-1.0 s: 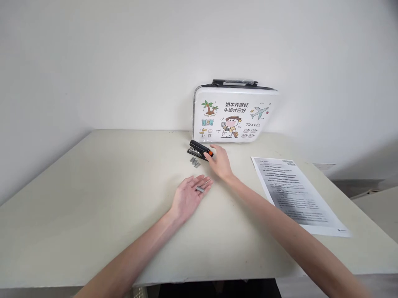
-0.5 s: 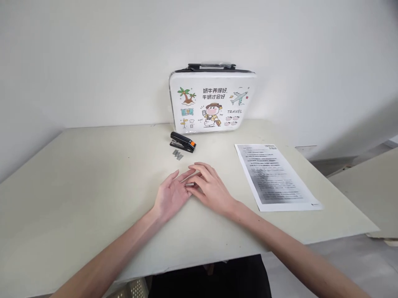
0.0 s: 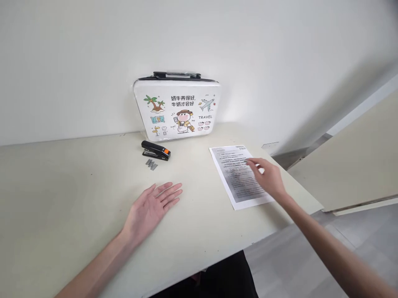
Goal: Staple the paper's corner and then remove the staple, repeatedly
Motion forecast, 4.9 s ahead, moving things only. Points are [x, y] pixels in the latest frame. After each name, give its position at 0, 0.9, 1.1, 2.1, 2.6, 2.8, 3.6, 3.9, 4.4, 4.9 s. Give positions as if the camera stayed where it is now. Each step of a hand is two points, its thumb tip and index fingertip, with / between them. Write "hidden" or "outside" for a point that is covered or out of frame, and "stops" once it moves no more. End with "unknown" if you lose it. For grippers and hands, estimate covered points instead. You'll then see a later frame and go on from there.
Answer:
printed white paper: [241, 175] [241, 175] [241, 175] [241, 175] [243, 175] [237, 183] [161, 241] [148, 235] [130, 240] [130, 236]
silver staple strip: [247, 161] [263, 162] stops
left hand: [157, 185]/[171, 184] [161, 190]/[166, 189] [159, 188]/[164, 192] [164, 194]/[164, 201] [165, 195]/[163, 202] [165, 194]/[164, 200] [151, 228]/[156, 205] [141, 223]/[143, 200] [119, 224]/[121, 201] [128, 211]/[129, 190]
right hand: [249, 164]/[245, 163] [217, 175]/[214, 167] [187, 190]/[182, 182] [176, 213]/[167, 203] [241, 202]/[236, 183] [237, 215]/[231, 193] [234, 211]/[226, 203] [235, 191]/[234, 168] [232, 211]/[224, 202] [233, 212]/[224, 206]

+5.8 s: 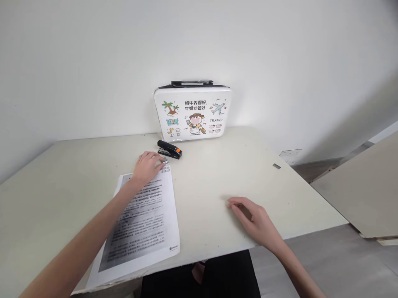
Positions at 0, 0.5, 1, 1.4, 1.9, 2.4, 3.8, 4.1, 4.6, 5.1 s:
black stapler with orange button: [170, 149] [170, 149] [170, 149] [170, 149] [170, 150] [205, 171] [227, 195] stops
silver staple strip: [165, 163] [163, 163] [154, 164] [151, 165] [153, 163] [153, 163] [153, 163] [154, 162] [156, 161] [197, 185]
left hand: [165, 163]/[165, 163] [164, 162]/[163, 164] [158, 165]/[156, 164] [154, 165]/[150, 160] [167, 150]/[168, 146] [203, 173]/[199, 166] [199, 201]/[195, 198] [160, 169]/[158, 166] [154, 161]/[153, 165] [194, 187]/[196, 188]
right hand: [235, 207]/[229, 204] [235, 208]/[228, 205] [235, 209]/[228, 205] [235, 209]/[228, 206] [235, 207]/[228, 204] [240, 201]/[235, 197] [245, 190]/[238, 188] stops

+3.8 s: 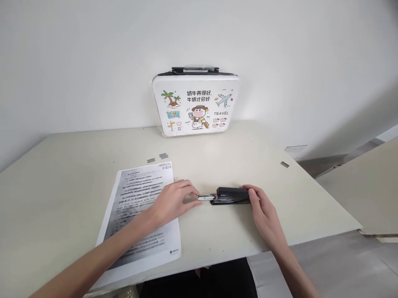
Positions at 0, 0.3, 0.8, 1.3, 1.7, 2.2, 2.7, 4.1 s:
silver staple strip: [151, 160] [153, 159] [155, 157] [201, 187] [207, 198] [205, 198] [210, 198] hidden
left hand: [202, 202]/[198, 198] [159, 166]/[157, 163] [153, 158]/[152, 161] [197, 187]/[199, 188] [203, 193]/[204, 196] [200, 197]/[200, 197] [204, 197]/[200, 198] [157, 162]/[155, 163]

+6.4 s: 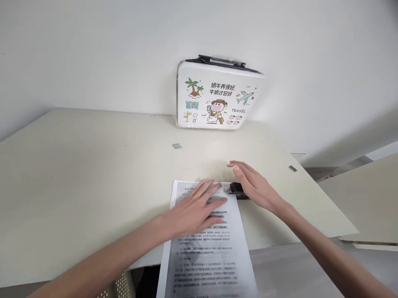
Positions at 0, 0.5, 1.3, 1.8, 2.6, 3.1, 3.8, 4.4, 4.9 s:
black stapler with orange button: [241, 190] [232, 189] [233, 189] [250, 188] [262, 194] [279, 194] [290, 188] [223, 158] [210, 155]
printed white paper: [204, 240] [206, 236] [208, 236] [207, 233] [199, 222] [216, 212] [267, 165] [260, 169] [260, 169]
left hand: [222, 221]/[227, 202] [228, 227]/[231, 204] [229, 225]/[231, 202] [227, 223]/[231, 201] [207, 204]/[214, 188] [205, 220]/[212, 194] [257, 165]/[253, 157] [192, 152]/[190, 153] [189, 151]/[187, 154]
right hand: [236, 169]/[227, 170] [227, 170]/[219, 170] [225, 171]/[220, 173] [221, 176]/[215, 169] [262, 197]/[261, 190] [278, 199]/[277, 193] [290, 193]/[289, 187] [224, 162]/[226, 156] [214, 155]/[211, 152]

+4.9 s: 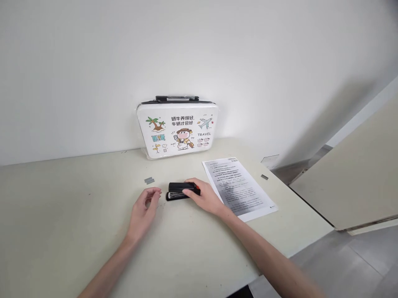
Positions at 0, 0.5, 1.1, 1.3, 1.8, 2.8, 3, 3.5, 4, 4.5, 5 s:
black stapler with orange button: [183, 190] [182, 191] [182, 192] [183, 193] [174, 204] [182, 193] [182, 193] [182, 193] [165, 190] [134, 194] [130, 193]
left hand: [159, 192]/[160, 193] [144, 190]/[144, 189] [147, 190]/[149, 189] [145, 190]/[151, 189] [147, 194]/[162, 193] [152, 197]/[150, 187] [158, 199]/[158, 187] [167, 206]/[167, 189] [164, 209]/[159, 219] [153, 210]/[145, 225] [146, 206]/[142, 217]
right hand: [186, 189]/[184, 186] [197, 181]/[190, 183] [185, 195]/[187, 189] [186, 197]/[188, 193] [183, 207]/[175, 214] [186, 198]/[187, 194] [184, 199]/[186, 194] [183, 199]/[187, 192] [165, 195]/[172, 187] [135, 200]/[142, 192] [135, 192]/[139, 186]

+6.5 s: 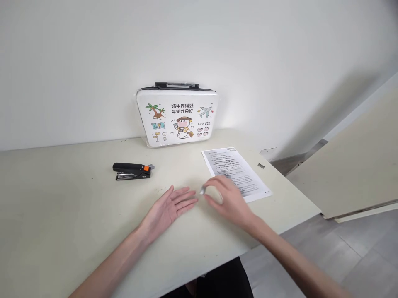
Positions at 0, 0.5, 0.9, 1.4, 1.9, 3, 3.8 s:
printed white paper: [234, 175] [234, 175] [234, 175] [234, 175] [236, 177] [206, 211] [124, 249]
silver staple strip: [203, 190] [266, 170] [267, 173] stops
left hand: [175, 185]/[190, 189] [176, 186]/[188, 190] [180, 191]/[187, 194] [147, 234]/[149, 238] [151, 231]/[154, 234] [140, 248]/[147, 245] [88, 272]/[101, 247]
right hand: [209, 194]/[206, 190] [267, 172]/[271, 171] [269, 185]/[272, 182] [260, 194]/[257, 180] [259, 202]/[253, 186] [238, 249]/[230, 224] [235, 214]/[230, 213]

